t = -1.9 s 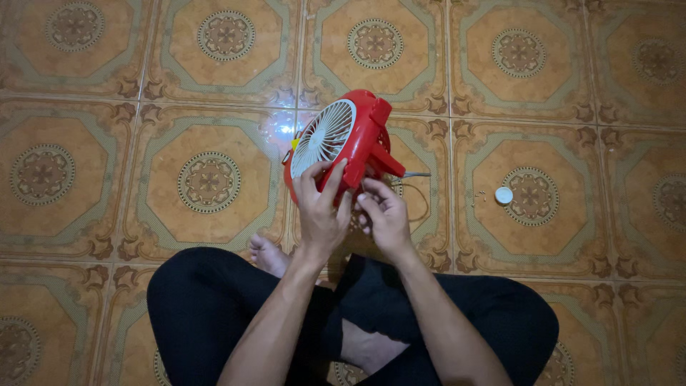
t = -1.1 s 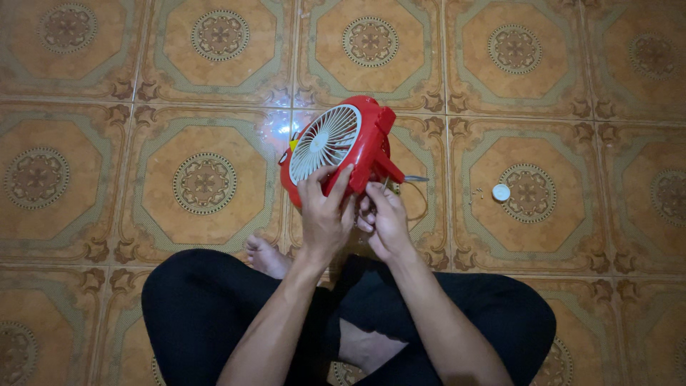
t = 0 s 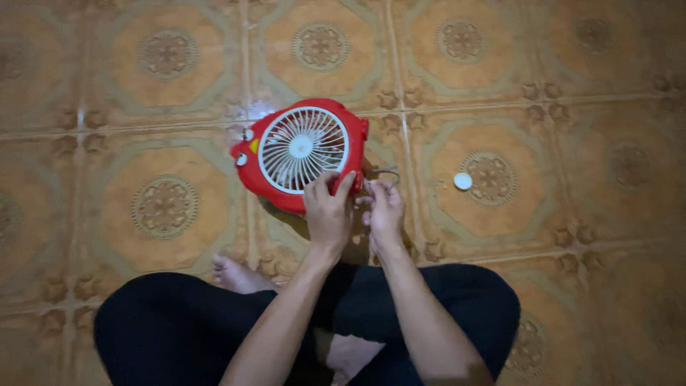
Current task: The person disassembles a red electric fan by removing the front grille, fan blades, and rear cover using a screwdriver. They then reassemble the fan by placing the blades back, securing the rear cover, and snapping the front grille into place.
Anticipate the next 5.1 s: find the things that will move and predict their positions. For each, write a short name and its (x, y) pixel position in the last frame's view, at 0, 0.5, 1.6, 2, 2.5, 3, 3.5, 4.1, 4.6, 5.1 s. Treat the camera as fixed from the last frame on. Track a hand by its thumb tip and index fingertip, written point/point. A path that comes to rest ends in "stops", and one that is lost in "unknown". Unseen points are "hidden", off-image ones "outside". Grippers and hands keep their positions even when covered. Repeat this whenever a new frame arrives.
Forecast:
red electric fan: (301, 154) (314, 150) (316, 152) (316, 152) (316, 152) (319, 149) (317, 151) (309, 156) (307, 143) (314, 157)
screwdriver with metal shaft: (386, 187) (423, 189) (459, 197) (464, 192) (418, 173) (393, 176) (397, 174) (395, 171) (392, 167) (396, 161)
left hand: (350, 195)/(350, 172) (361, 202)/(361, 176) (430, 206)/(435, 193) (427, 207)/(435, 193) (385, 177)/(379, 164) (285, 172)/(265, 157) (287, 174)/(254, 158) (297, 166)/(263, 144) (310, 176)/(303, 145) (323, 174)/(316, 145)
right hand: (376, 182)/(373, 182) (408, 178)/(406, 177) (448, 199)/(448, 196) (453, 193)/(455, 191) (405, 179)/(404, 172) (375, 169)/(385, 163) (385, 168)/(388, 162) (383, 178)/(379, 154) (368, 169)/(375, 151) (383, 163)/(389, 141)

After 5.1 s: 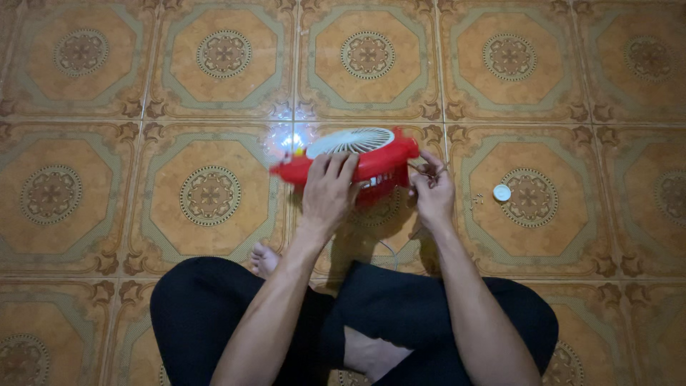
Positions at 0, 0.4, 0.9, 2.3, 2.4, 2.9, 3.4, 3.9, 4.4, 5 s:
red electric fan: (354, 166) (358, 175) (363, 183) (380, 177) stops
screwdriver with metal shaft: (429, 175) (437, 183) (418, 184) (392, 185) (392, 185) (399, 184) stops
left hand: (358, 183)/(354, 154) (365, 174)/(348, 150) (348, 168)/(332, 150) (358, 180)/(346, 147) (363, 181)/(349, 150) (364, 185)/(349, 152) (361, 186)/(349, 154) (361, 186)/(346, 157) (361, 186)/(350, 153) (361, 189)/(362, 176)
right hand: (415, 176)/(423, 155) (441, 172)/(432, 159) (416, 187)/(426, 156) (394, 195)/(397, 177) (393, 195)/(396, 178) (409, 186)/(401, 181) (404, 188)/(405, 199) (401, 195)/(405, 192) (399, 198)/(404, 190) (417, 185)/(404, 188)

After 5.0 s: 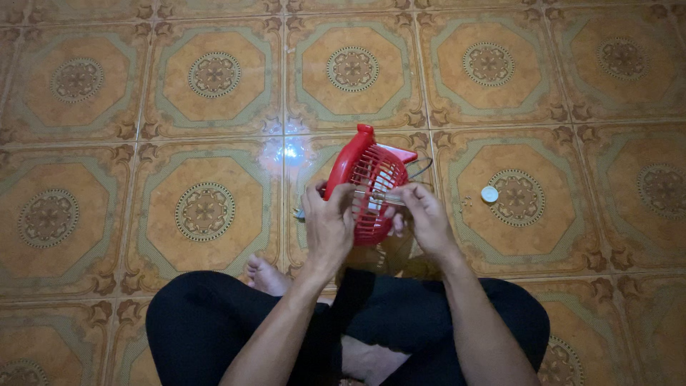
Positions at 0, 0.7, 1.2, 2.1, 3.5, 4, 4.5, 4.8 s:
right hand: (405, 192)/(393, 196) (395, 200)/(387, 210) (390, 210)/(395, 201) (388, 206)/(391, 206) (392, 201)/(392, 208) (384, 211)/(391, 201) (396, 199)/(401, 212) (389, 207)/(396, 204)

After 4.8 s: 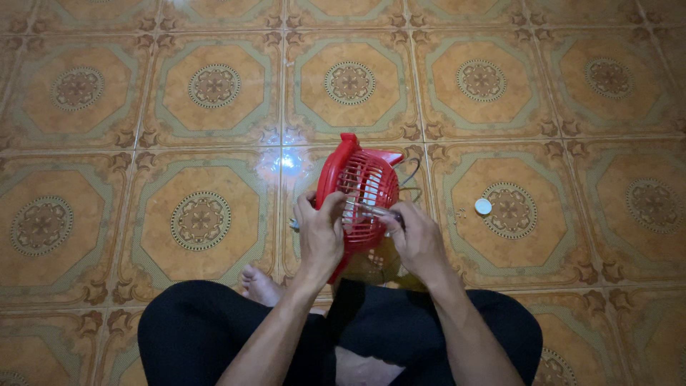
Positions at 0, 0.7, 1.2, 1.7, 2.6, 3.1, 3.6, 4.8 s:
right hand: (384, 217)/(391, 213) (393, 208)/(400, 224) (385, 217)/(392, 210) (399, 206)/(400, 220) (398, 209)/(400, 218) (391, 217)/(393, 215) (392, 218)/(395, 213) (396, 208)/(394, 221)

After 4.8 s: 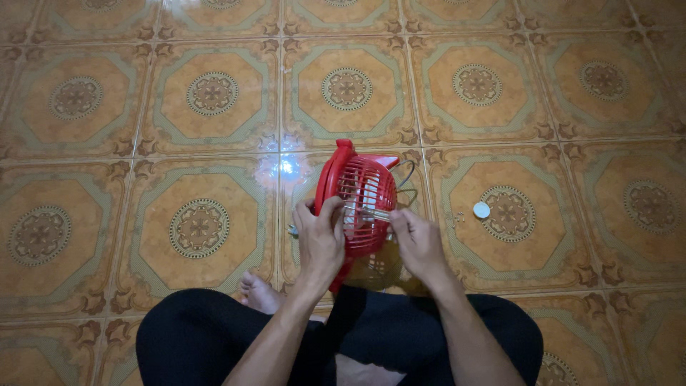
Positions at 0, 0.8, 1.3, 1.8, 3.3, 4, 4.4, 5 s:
left hand: (342, 210)/(339, 199) (343, 212)/(340, 200) (342, 212)/(340, 199) (342, 211)/(339, 198) (341, 212)/(327, 187) (346, 212)/(340, 200) (347, 212)/(338, 194) (346, 213)/(341, 200)
right hand: (394, 212)/(392, 224) (392, 214)/(396, 223) (387, 223)/(393, 219) (393, 213)/(394, 232) (385, 221)/(390, 213) (400, 211)/(396, 203) (393, 212)/(394, 221) (392, 223)/(391, 211)

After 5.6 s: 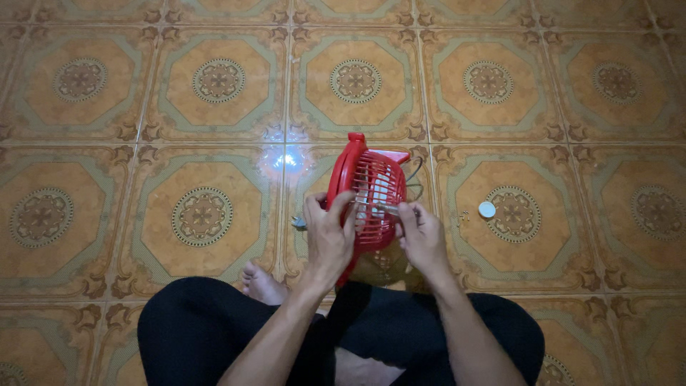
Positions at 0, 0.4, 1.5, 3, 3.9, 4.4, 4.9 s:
left hand: (355, 208)/(351, 193) (353, 203)/(324, 183) (352, 206)/(332, 186) (349, 205)/(346, 193) stops
right hand: (402, 204)/(395, 217) (395, 215)/(399, 204) (403, 220)/(401, 214) (398, 214)/(401, 201) (399, 218)/(402, 202) (400, 210)/(399, 215) (393, 221)/(399, 206)

